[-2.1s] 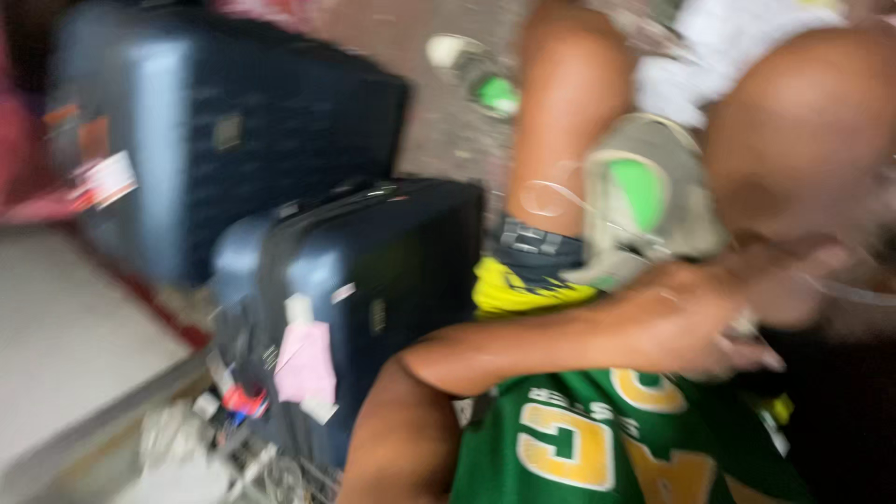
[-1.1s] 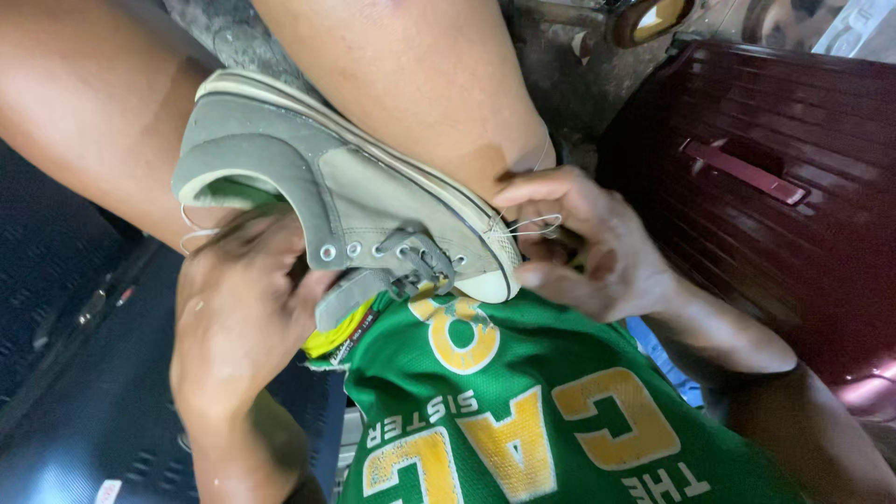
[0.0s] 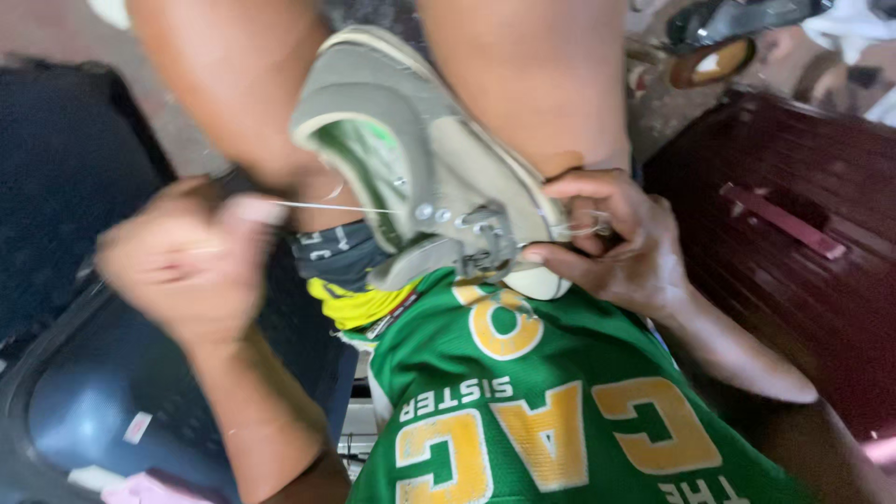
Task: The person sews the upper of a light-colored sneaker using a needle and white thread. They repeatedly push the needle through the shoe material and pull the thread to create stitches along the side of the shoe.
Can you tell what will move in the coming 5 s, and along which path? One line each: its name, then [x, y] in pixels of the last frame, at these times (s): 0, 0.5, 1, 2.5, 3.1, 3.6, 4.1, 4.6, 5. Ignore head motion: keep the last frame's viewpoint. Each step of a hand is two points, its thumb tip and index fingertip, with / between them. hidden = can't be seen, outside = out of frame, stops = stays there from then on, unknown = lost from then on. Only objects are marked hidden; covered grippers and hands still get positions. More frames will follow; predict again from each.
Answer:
gray canvas sneaker: [437, 165] [414, 168] [405, 175] [402, 178] [405, 168] [421, 155] [398, 174] [385, 177] [388, 179]
stitching awl needle: [599, 225] [580, 235] hidden hidden [595, 206] [560, 175] [539, 218] [523, 251] [521, 249]
white thread: [336, 207] [226, 162] [251, 165] [259, 188] [263, 183] [281, 183] [267, 207] stops
left hand: [255, 214]/[202, 256] [341, 224]/[343, 211] [397, 241]/[380, 230] [402, 231]/[402, 215] [425, 236]/[416, 188] [442, 225]/[443, 184] [431, 288]/[456, 259] [407, 285]/[432, 242] [410, 292]/[438, 245]
right hand: [531, 250]/[554, 185] [519, 258]/[537, 188] [573, 307]/[574, 208] [567, 267]/[583, 250] [568, 232]/[577, 265] [509, 183]/[542, 207] [620, 204]/[602, 184] [558, 269]/[535, 241] [562, 276]/[535, 245]

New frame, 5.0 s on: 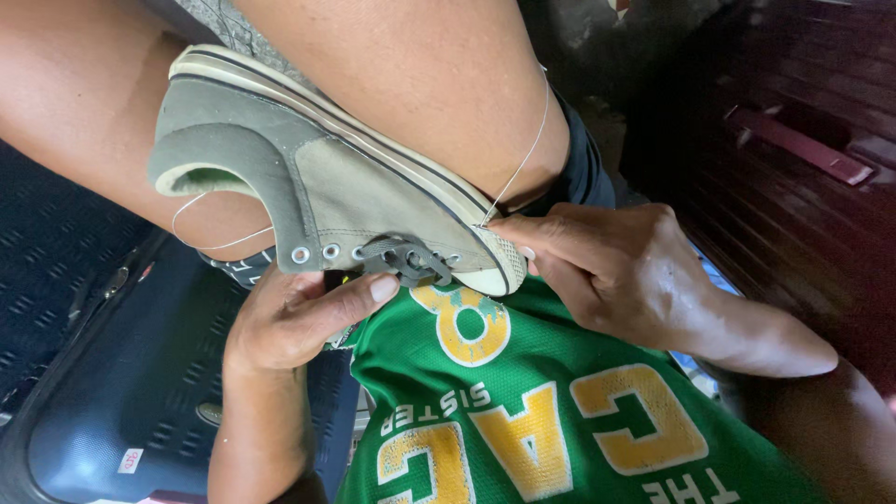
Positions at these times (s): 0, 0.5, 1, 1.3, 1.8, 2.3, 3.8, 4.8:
gray canvas sneaker: [333, 178] [341, 173] [346, 163] [389, 159] [409, 143] [361, 160] [352, 168] [313, 173]
stitching awl needle: [490, 228] [499, 219] [520, 208] [534, 200] [557, 186] [519, 205] [566, 181] [529, 190]
white thread: [189, 241] [189, 241] [189, 241] [222, 209] [341, 252] [179, 223] [184, 229] [483, 209]
left hand: [379, 292]/[402, 237] [414, 297]/[426, 244] [391, 284]/[392, 234] [110, 279]/[92, 264] [331, 256]/[310, 256] [374, 210]/[374, 190] [398, 226]/[384, 159] [447, 238]/[449, 178]
right hand: [539, 249]/[503, 222] [563, 271]/[519, 219] [570, 242]/[549, 218] [564, 223]/[551, 186] [574, 192]/[576, 178] [551, 227]/[529, 199] [526, 202]/[620, 187] [497, 289]/[476, 191]

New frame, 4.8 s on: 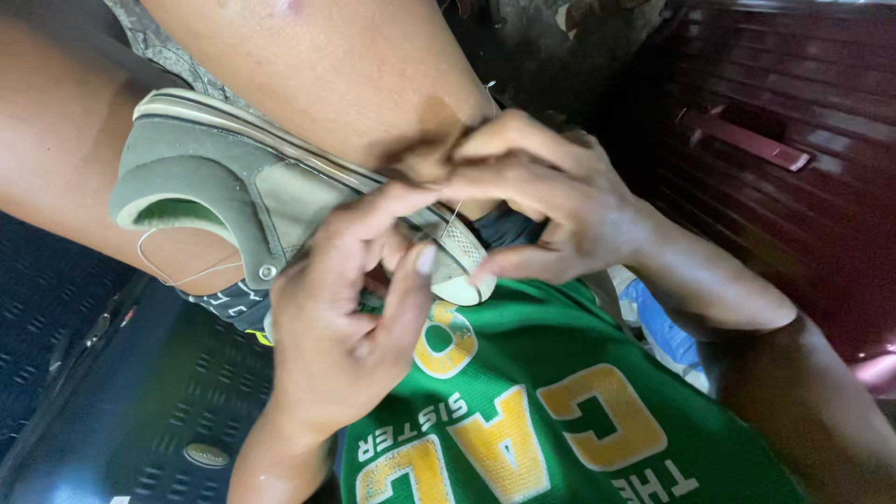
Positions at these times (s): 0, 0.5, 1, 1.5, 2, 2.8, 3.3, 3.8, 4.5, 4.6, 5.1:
gray canvas sneaker: [287, 203] [258, 219] [274, 208] [318, 194] [339, 191] [334, 190] [333, 192] [341, 185] [341, 185] [341, 185] [329, 187]
stitching awl needle: [499, 201] [481, 207] [505, 205] [529, 202] [553, 199] [512, 216] [509, 218] hidden hidden hidden hidden
white thread: [451, 221] [423, 263] [455, 219] [491, 168] [176, 241] [204, 248] [189, 238] [230, 233] [223, 275] [188, 270] [489, 197]
left hand: [423, 254]/[419, 197] [418, 268]/[394, 164] [455, 267]/[386, 120] [496, 250]/[433, 89] [331, 256]/[341, 216] [49, 272]/[68, 300] [368, 260]/[341, 228] [12, 314]/[56, 346] [113, 289]/[114, 337] [47, 294]/[55, 330] [272, 253]/[261, 223]
right hand: [474, 297]/[446, 206] [473, 253]/[468, 239] unknown

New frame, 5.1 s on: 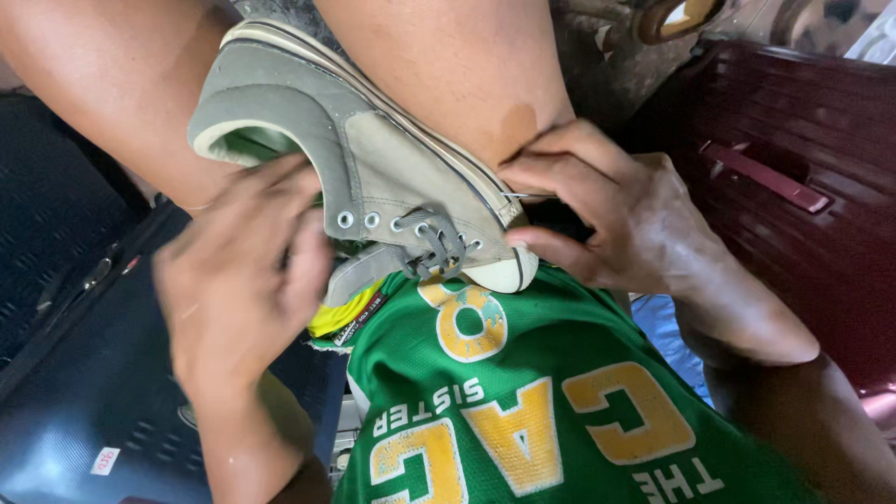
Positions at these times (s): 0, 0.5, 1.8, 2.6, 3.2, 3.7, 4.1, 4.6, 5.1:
gray canvas sneaker: [364, 161] [362, 166] [353, 178] [340, 190] [352, 174] [398, 164] [400, 156] [363, 168] [347, 177]
stitching awl needle: hidden hidden hidden [482, 232] [509, 217] [535, 203] [535, 198] [502, 211] [523, 202]
white thread: [521, 195] [535, 212] [526, 163] [516, 174] [516, 174] [235, 258] [347, 263] [206, 198] [209, 204]
left hand: [301, 216]/[295, 184] [370, 224]/[315, 244] [350, 277]/[372, 207] [367, 252]/[382, 221] [403, 241]/[416, 218] [90, 281]/[69, 266] [305, 265]/[292, 267] [381, 233]/[388, 200] [413, 242]/[405, 196]
right hand: [515, 241]/[523, 175] [562, 211]/[572, 232] [589, 173]/[559, 158] [533, 249]/[496, 224] [537, 256]/[504, 225] [558, 212]/[550, 196] [567, 206]/[557, 194] [530, 221]/[527, 212] [528, 233]/[521, 222]

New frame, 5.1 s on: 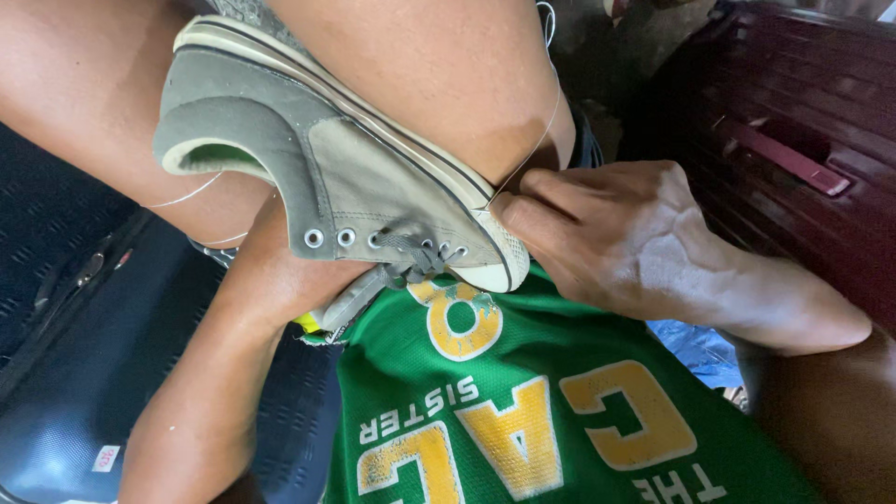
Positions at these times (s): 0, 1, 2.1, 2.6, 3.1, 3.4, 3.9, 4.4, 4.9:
gray canvas sneaker: [336, 165] [341, 160] [322, 162] [348, 147] [345, 145] [343, 146] [352, 153] [357, 148] [366, 152]
stitching awl needle: [522, 190] [567, 169] [626, 204] hidden hidden hidden [551, 208] [543, 198] [546, 199]
white thread: [196, 196] [530, 181] [533, 227] [532, 183] [531, 136] [511, 205] [327, 243] [217, 200] [259, 185]
left hand: [407, 232]/[399, 184] [334, 242]/[324, 198] [492, 243]/[516, 131] [526, 240]/[511, 90] [527, 235]/[499, 65] [526, 229]/[496, 61] [302, 244]/[290, 228] [102, 220]/[114, 274] [196, 207]/[185, 192]
right hand: [527, 223]/[518, 212] [561, 182]/[654, 187] [554, 244]/[565, 233] unknown

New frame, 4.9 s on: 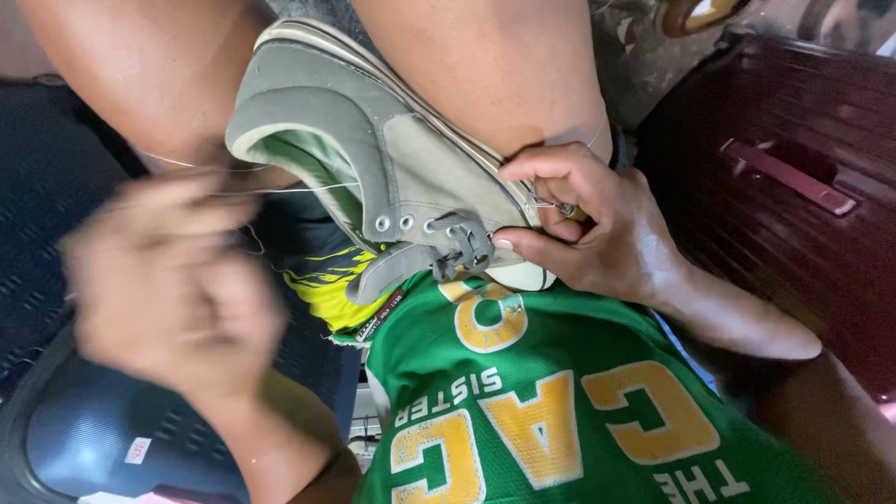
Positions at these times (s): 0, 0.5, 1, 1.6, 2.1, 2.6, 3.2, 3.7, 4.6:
gray canvas sneaker: [395, 161] [383, 169] [379, 168] [401, 160] [401, 165] [372, 182] [365, 187] [377, 178] [431, 156]
stitching awl needle: [566, 210] hidden hidden [526, 200] [518, 215] [511, 228] [499, 232] [520, 220] [561, 194]
white thread: [287, 190] [192, 174] [197, 177] [217, 177] [216, 180] [228, 206] [228, 206] [228, 206] [371, 241]
left hand: [236, 208]/[226, 193] [415, 238]/[394, 200] [386, 243]/[377, 209] [447, 241]/[429, 191] [393, 279]/[411, 200] [398, 241]/[415, 213] [387, 245]/[400, 211] [422, 238]/[432, 224] [359, 252]/[338, 236]
right hand: [500, 237]/[510, 166] [557, 276]/[550, 147] [560, 236]/[582, 223] [483, 220]/[516, 232] [575, 152]/[547, 174] [553, 239]/[533, 221] [543, 255]/[518, 231] [554, 261]/[528, 212] [586, 203]/[585, 186]

